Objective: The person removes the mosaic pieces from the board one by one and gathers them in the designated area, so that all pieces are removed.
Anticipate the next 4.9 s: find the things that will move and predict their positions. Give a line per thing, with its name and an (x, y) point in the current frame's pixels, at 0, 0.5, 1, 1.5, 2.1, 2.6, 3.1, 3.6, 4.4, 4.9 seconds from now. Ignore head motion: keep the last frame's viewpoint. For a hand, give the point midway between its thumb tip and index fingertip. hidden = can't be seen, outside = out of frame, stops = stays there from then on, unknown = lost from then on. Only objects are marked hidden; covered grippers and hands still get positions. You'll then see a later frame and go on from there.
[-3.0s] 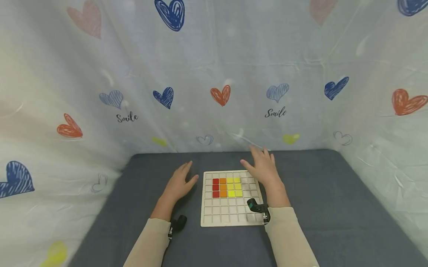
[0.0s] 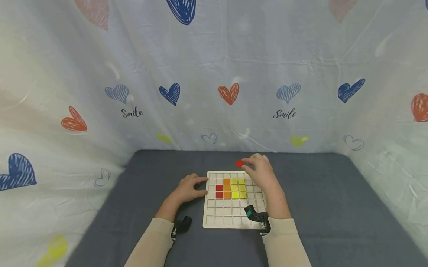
red square tile: (239, 164) (252, 163) (265, 168) (269, 178) (266, 181) stops
right hand: (241, 165) (254, 164) (267, 168) (272, 179) (268, 182) (268, 182) (269, 180) (264, 165) (231, 176) (228, 182)

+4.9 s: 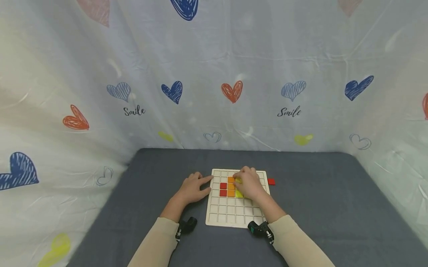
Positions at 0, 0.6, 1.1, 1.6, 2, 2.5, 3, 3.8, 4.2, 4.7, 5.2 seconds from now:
orange square tile: (231, 180) (231, 179) (239, 167) (259, 159) (274, 159) (282, 171) (280, 181) stops
right hand: (231, 181) (232, 180) (241, 169) (262, 161) (278, 161) (285, 172) (283, 180) (281, 175) (276, 167) (255, 169) (241, 177)

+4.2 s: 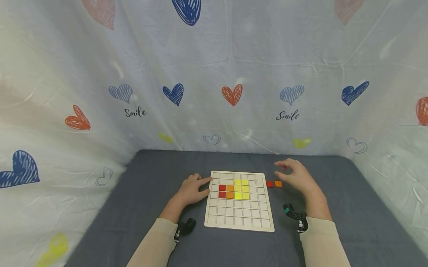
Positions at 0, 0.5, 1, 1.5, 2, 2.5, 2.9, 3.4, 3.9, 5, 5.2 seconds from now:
yellow square tile: (238, 182) (238, 182) (238, 182) (238, 182) (237, 181) (239, 174) (251, 164) (272, 160) (290, 164) (288, 183) (288, 183)
right hand: (274, 170) (253, 171) (240, 179) (237, 183) (237, 182) (240, 175) (252, 167) (275, 161) (292, 166) (291, 184) (290, 184)

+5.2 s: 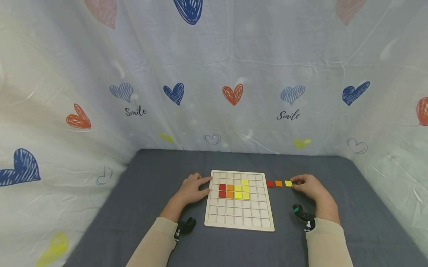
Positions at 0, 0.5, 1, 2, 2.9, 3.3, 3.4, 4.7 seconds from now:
yellow square tile: (245, 182) (245, 182) (245, 182) (245, 182) (245, 181) (248, 174) (250, 171) (297, 162)
right hand: (291, 184) (291, 173) (279, 164) (247, 179) (245, 182) (250, 175) (252, 173) (300, 163)

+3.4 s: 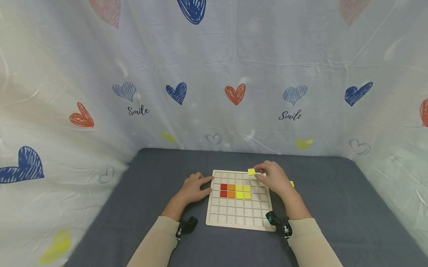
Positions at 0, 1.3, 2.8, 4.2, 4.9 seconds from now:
yellow square tile: (251, 171) (299, 162) (302, 184) stops
right hand: (253, 173) (302, 163) (306, 181) (241, 175) (224, 188)

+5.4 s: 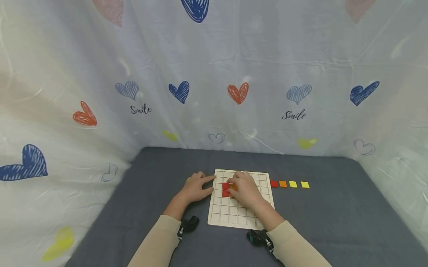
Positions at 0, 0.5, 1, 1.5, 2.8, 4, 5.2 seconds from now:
red square tile: (225, 186) (225, 185) (226, 182) (237, 172) (279, 183) (275, 194) (275, 194)
right hand: (226, 187) (225, 186) (226, 183) (237, 174) (279, 184) (272, 176) (233, 189)

